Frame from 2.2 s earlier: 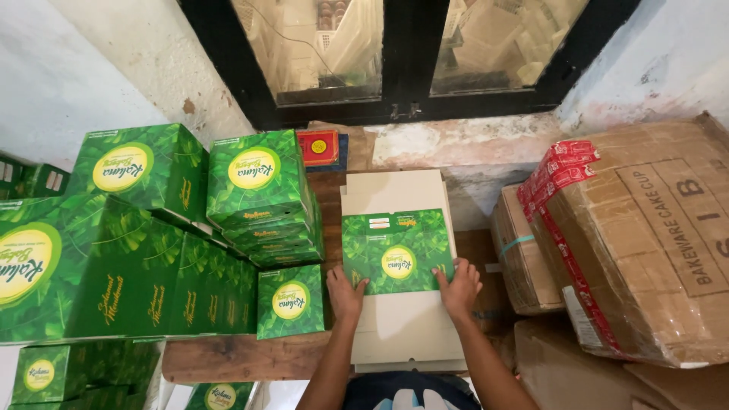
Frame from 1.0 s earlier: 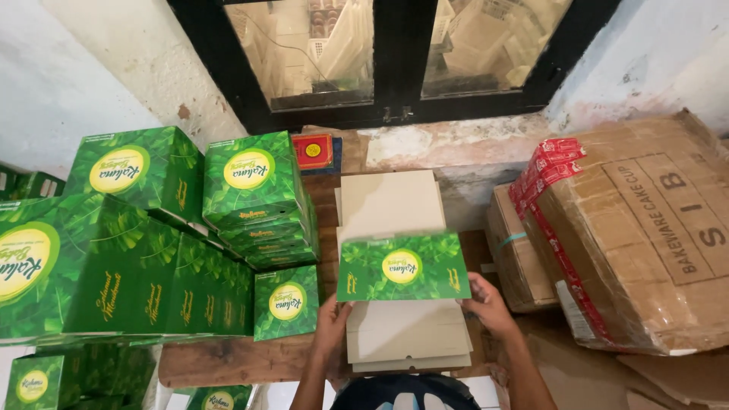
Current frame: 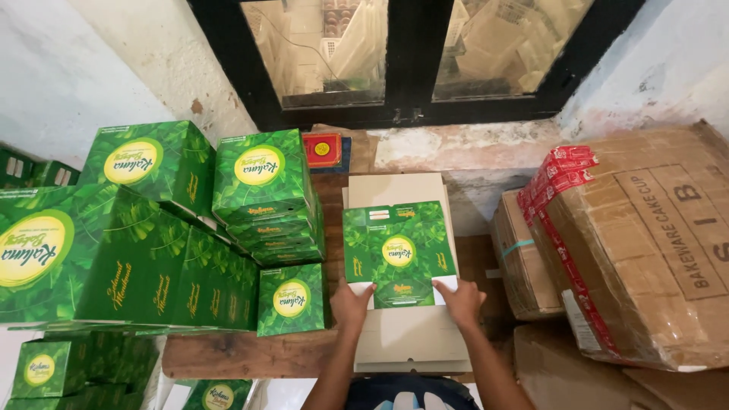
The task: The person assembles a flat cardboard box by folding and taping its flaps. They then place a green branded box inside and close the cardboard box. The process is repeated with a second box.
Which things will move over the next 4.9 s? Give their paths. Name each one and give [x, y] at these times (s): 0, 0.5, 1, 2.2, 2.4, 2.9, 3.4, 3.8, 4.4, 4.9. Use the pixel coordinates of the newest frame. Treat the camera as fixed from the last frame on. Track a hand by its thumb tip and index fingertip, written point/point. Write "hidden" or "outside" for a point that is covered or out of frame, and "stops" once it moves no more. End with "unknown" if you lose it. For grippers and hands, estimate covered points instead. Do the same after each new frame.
green and white printed cardboard box blank: [399, 256] [399, 255] [404, 267] [419, 290] [420, 297] [430, 314] [411, 291] [414, 276] stops
left hand: [376, 287]/[348, 282] [376, 287]/[348, 275] [371, 312]/[329, 274] [373, 312]/[327, 252] [364, 314]/[350, 291] [351, 346]/[309, 269] [359, 342]/[349, 296] [366, 313]/[359, 286] [400, 314]/[392, 274] [401, 288]/[406, 275]
right hand: [434, 283]/[446, 289] [434, 282]/[450, 282] [457, 290]/[453, 282] [484, 270]/[486, 260] [484, 284]/[493, 257] [539, 335]/[535, 266] [494, 347]/[490, 268] [471, 315]/[475, 275] [462, 301]/[463, 282] [445, 297]/[452, 276]

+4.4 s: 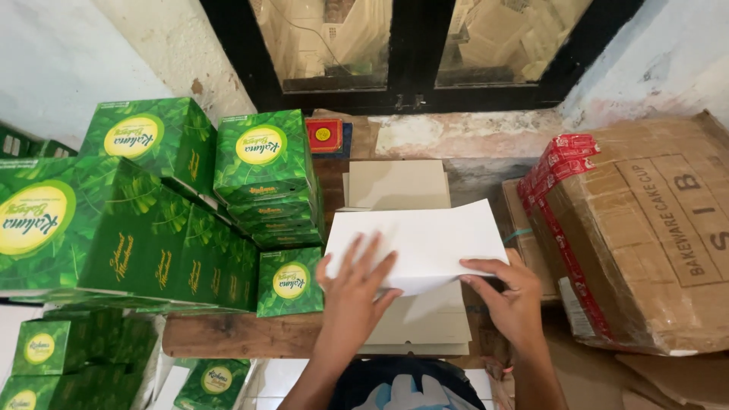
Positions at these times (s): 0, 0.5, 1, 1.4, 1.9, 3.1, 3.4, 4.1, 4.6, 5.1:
green and white printed cardboard box blank: [416, 260] [418, 258] [411, 258] [418, 266] [424, 253] [397, 274] [399, 274] [399, 255] [399, 252] [400, 245]
left hand: [401, 293]/[394, 254] [404, 267]/[408, 254] [391, 260]/[396, 250] [365, 264]/[363, 257] [371, 242]/[366, 229] [376, 317]/[343, 292] [371, 322]/[339, 303] [388, 333]/[370, 290] [390, 319]/[392, 317] [394, 295]/[391, 292]
right hand: [462, 282]/[464, 263] [446, 277]/[454, 256] [478, 257]/[470, 253] [506, 278]/[505, 261] [499, 212]/[507, 205] [439, 308]/[456, 286] [444, 307]/[457, 295] [450, 278]/[458, 278] [451, 281]/[460, 271] [448, 294]/[446, 282]

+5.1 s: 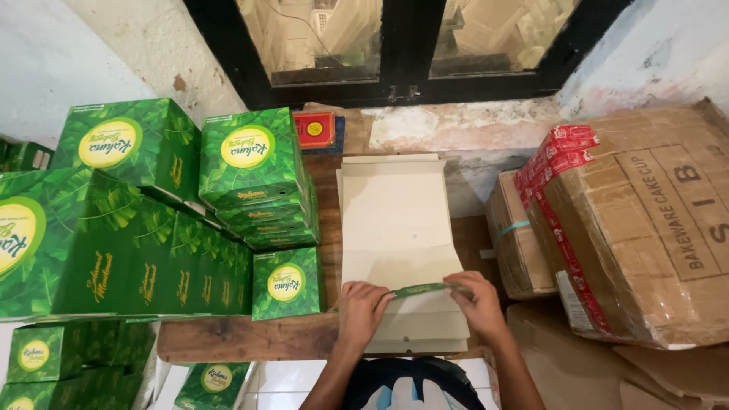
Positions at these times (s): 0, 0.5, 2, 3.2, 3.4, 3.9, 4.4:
left hand: [392, 297]/[388, 294] [387, 281]/[383, 271] [429, 295]/[423, 298] [423, 303]/[408, 278] [419, 327]/[418, 297] [374, 327]/[377, 319] [356, 311]/[347, 315]
right hand: [448, 295]/[445, 282] [443, 260]/[439, 248] [443, 290]/[446, 268] [419, 328]/[418, 304] [425, 324]/[423, 305] [429, 322]/[428, 316] [423, 316]/[429, 301]

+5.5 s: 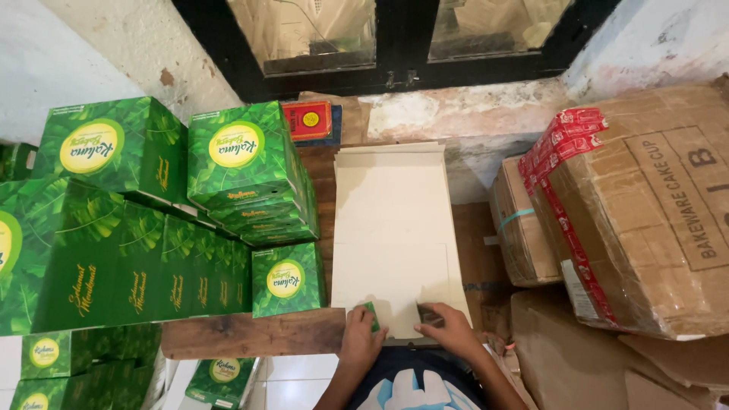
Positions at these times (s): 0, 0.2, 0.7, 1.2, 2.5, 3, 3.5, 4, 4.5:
left hand: [384, 330]/[375, 319] [383, 330]/[374, 315] [354, 305]/[331, 292] [359, 301]/[342, 295] [401, 303]/[379, 271] [375, 287]/[385, 273] [380, 279]/[382, 255] [365, 243]/[339, 239] [380, 248]/[371, 227]
right hand: [417, 330]/[421, 307] [414, 344]/[416, 312] [438, 299]/[457, 289] [433, 296]/[448, 288] [401, 310]/[415, 275] [411, 301]/[413, 276] [409, 292]/[415, 258] [425, 241]/[427, 243] [399, 242]/[405, 217]

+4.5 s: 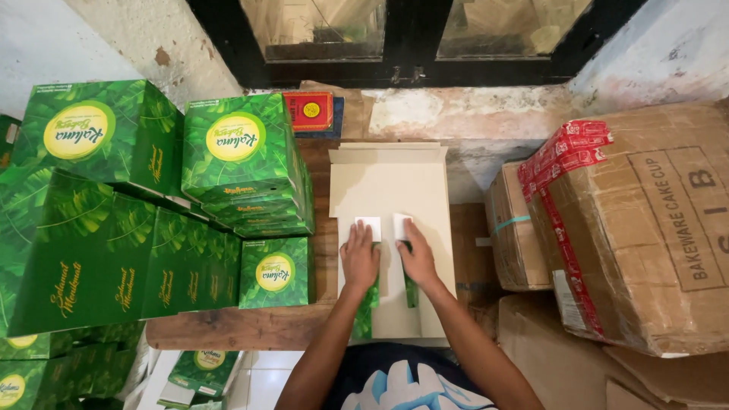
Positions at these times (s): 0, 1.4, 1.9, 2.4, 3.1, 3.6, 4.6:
green and white printed cardboard box blank: [388, 239] [391, 241] [394, 236] [392, 243] [395, 241] [389, 241] [383, 256]
left hand: [377, 249]/[369, 226] [359, 216]/[334, 199] [353, 188]/[332, 178] [339, 196]/[332, 178] [365, 194]/[360, 161] [368, 202]/[368, 182] [351, 265]/[343, 250]
right hand: [398, 244]/[405, 219] [430, 205]/[441, 197] [431, 187]/[441, 183] [428, 193]/[429, 169] [424, 191]/[431, 157] [409, 199]/[405, 176] [414, 255]/[421, 238]

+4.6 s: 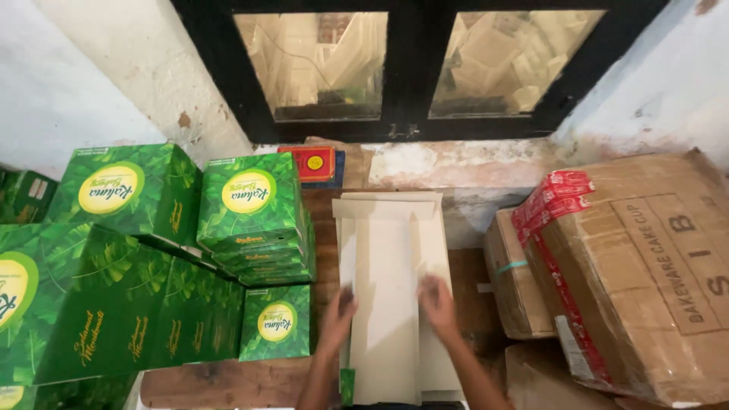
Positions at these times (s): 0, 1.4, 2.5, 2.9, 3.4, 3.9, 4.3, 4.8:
left hand: [356, 304]/[348, 288] [336, 365]/[334, 378] outside/[419, 360] [421, 388]/[427, 364] [420, 357]/[415, 376] [422, 366]/[419, 361] [423, 368]/[421, 366] [419, 363]/[418, 357]
right hand: [418, 293]/[424, 276] [429, 366]/[435, 357] [435, 368]/[444, 366] [430, 353]/[426, 355] [432, 355]/[427, 353] [428, 365]/[428, 371] [427, 363]/[436, 374] [428, 364]/[425, 366]

